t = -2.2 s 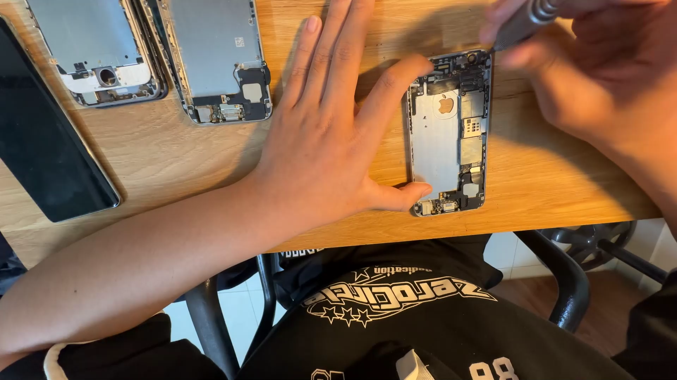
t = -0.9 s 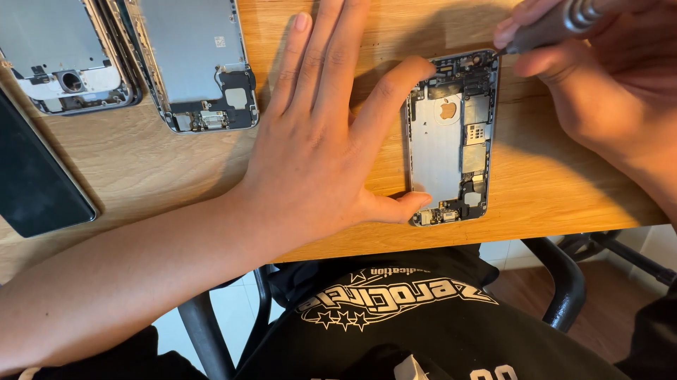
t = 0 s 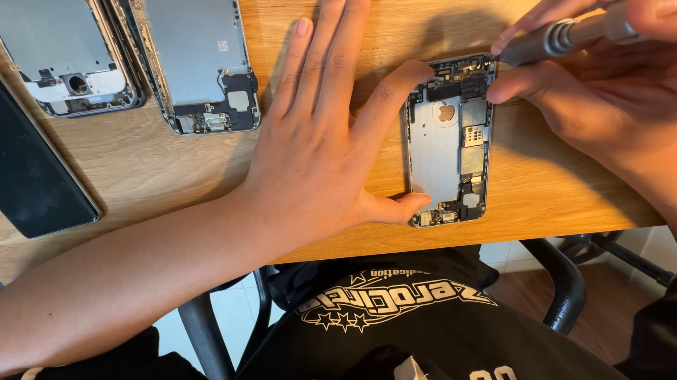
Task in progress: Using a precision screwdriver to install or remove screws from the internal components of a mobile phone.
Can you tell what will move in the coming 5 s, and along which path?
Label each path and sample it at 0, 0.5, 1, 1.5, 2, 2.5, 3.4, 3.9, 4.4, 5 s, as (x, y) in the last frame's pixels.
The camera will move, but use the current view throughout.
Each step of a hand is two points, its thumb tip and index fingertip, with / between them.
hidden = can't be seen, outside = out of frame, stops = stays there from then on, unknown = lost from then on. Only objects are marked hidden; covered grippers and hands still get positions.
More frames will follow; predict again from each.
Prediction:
silver precision screwdriver: (566, 37) (566, 30) (556, 16) (557, 17) (571, 45) (589, 29) (579, 59) (577, 34) (567, 40) (546, 52)
left hand: (429, 194)/(422, 67) (430, 193)/(421, 68) (431, 194)/(421, 67) (432, 192)/(422, 67) (431, 195)/(424, 64) (429, 192)/(421, 67) (430, 196)/(424, 61) (429, 195)/(419, 62) (429, 193)/(420, 63) (451, 140)/(437, 111)
right hand: (483, 66)/(528, 59) (506, 61)/(542, 36) (513, 27)/(509, 51) (513, 29)/(510, 49) (524, 65)/(559, 71) (524, 58)/(520, 62) (554, 116)/(656, 46) (598, 40)/(596, 64) unknown

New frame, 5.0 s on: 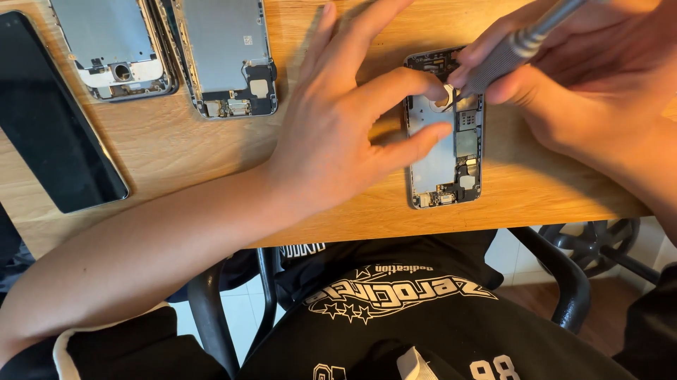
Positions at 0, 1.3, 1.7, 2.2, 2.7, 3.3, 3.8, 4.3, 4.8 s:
silver precision screwdriver: (523, 44) (525, 7) (510, 17) (575, 19) (519, 90) (512, 86) (514, 99) (515, 94) (516, 89)
open iPhone chassis with Apple logo cutout: (444, 129) (443, 126) (443, 128) (441, 128) (426, 103) stops
left hand: (445, 124)/(432, 97) (432, 199)/(413, 43) (432, 197)/(413, 40) (431, 236)/(446, 78) (417, 204)/(426, 48) (418, 197)/(424, 46) (418, 199)/(428, 55) (419, 199)/(462, 80) (416, 199)/(461, 80)
right hand: (484, 80)/(491, 75) (490, 18)/(505, 29) (474, 31)/(494, 51) (538, 37)/(541, 25) (500, 117)/(540, 78) (499, 111)/(540, 60) (534, 125)/(548, 107) unknown

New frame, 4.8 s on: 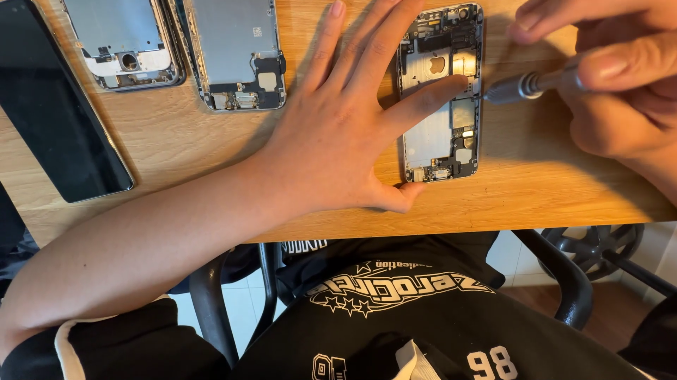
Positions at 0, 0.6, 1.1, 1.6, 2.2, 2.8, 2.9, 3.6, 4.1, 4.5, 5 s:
silver precision screwdriver: (535, 84) (545, 49) (553, 43) (496, 129) (504, 153) (528, 112) (526, 112) (548, 139) (519, 127) (525, 123) (502, 119)
left hand: (425, 197)/(478, 74) (425, 196)/(460, 78) (462, 111)/(450, 99) (431, 79)/(425, 87) (433, 120)/(455, 121) (425, 117)/(462, 116) (428, 117)/(462, 117) (420, 147)/(453, 120) (427, 140)/(464, 121) (424, 140)/(464, 118) (420, 136)/(467, 122)
right hand: (562, 81)/(593, 71) (498, 84)/(517, 72) (506, 78)/(502, 57) (496, 171)/(505, 125) (525, 187)/(517, 176) (513, 134)/(545, 102) (511, 135)/(549, 102) (563, 172)/(541, 144) (544, 152)/(514, 91) (585, 127)/(570, 115) (498, 153)/(529, 104)

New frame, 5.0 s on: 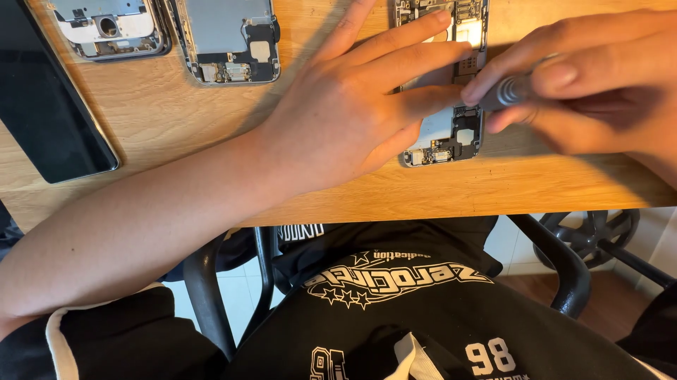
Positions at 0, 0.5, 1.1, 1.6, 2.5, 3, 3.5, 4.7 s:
silver precision screwdriver: (512, 91) (519, 73) (520, 72) (530, 97) (542, 63) (494, 121) (519, 154) (510, 123)
left hand: (422, 114)/(472, 97) (433, 107)/(468, 93) (434, 109)/(465, 92) (433, 113)/(458, 94) (455, 96)/(447, 88) (427, 62)/(412, 72) (434, 95)/(447, 62) (430, 180)/(475, 32)
right hand: (505, 129)/(543, 70) (496, 114)/(552, 38) (498, 108)/(561, 32) (568, 91)/(523, 82) (486, 98)/(491, 85) (488, 151)/(514, 135) (536, 197)/(516, 163) (556, 136)/(529, 119)

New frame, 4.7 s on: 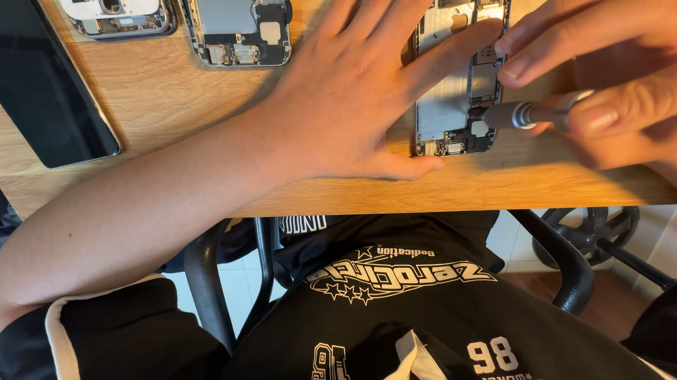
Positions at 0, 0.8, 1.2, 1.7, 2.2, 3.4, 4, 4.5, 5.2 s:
silver precision screwdriver: (529, 115) (535, 89) (584, 32) (500, 129) (486, 141) (485, 140) (497, 146) (491, 144) (486, 126)
left hand: (440, 173)/(496, 18) (438, 169)/(495, 23) (479, 91)/(474, 85) (457, 78)/(474, 36) (454, 101)/(479, 34) (458, 96)/(475, 31) (446, 96)/(476, 33) (448, 96)/(478, 33) (447, 103)/(479, 32)
right hand: (576, 129)/(551, 110) (519, 128)/(580, 54) (504, 62)/(513, 48) (493, 163)/(522, 123) (497, 165)/(498, 156) (508, 162)/(499, 156) (498, 170)/(527, 158) (538, 163)/(494, 121) (506, 134)/(464, 119)

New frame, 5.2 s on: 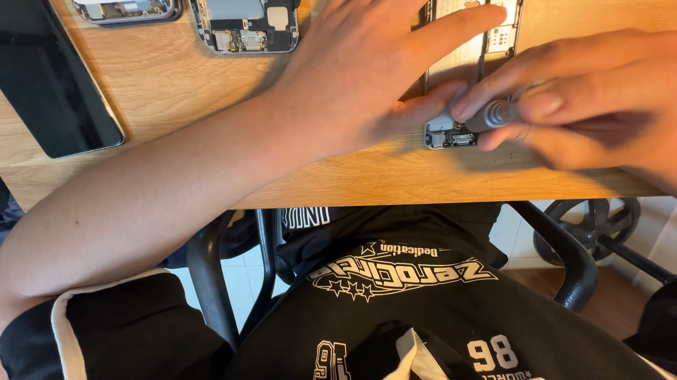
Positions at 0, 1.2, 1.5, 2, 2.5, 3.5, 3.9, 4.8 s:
silver precision screwdriver: (499, 113) (472, 107) (464, 120) (473, 144) (471, 134) (471, 131) (469, 124) (541, 69)
left hand: (459, 90)/(495, 15) (450, 56)/outside (453, 59)/outside (454, 47)/outside (455, 51)/outside (447, 69)/outside (445, 57)/outside (456, 36)/(470, 26)
right hand: (520, 120)/(476, 106) (506, 141)/(494, 102) (485, 145)/(475, 113) (488, 167)/(476, 163) (481, 146)/(498, 151) (495, 124)/(507, 138) (508, 127)/(457, 118) (530, 80)/(523, 84)

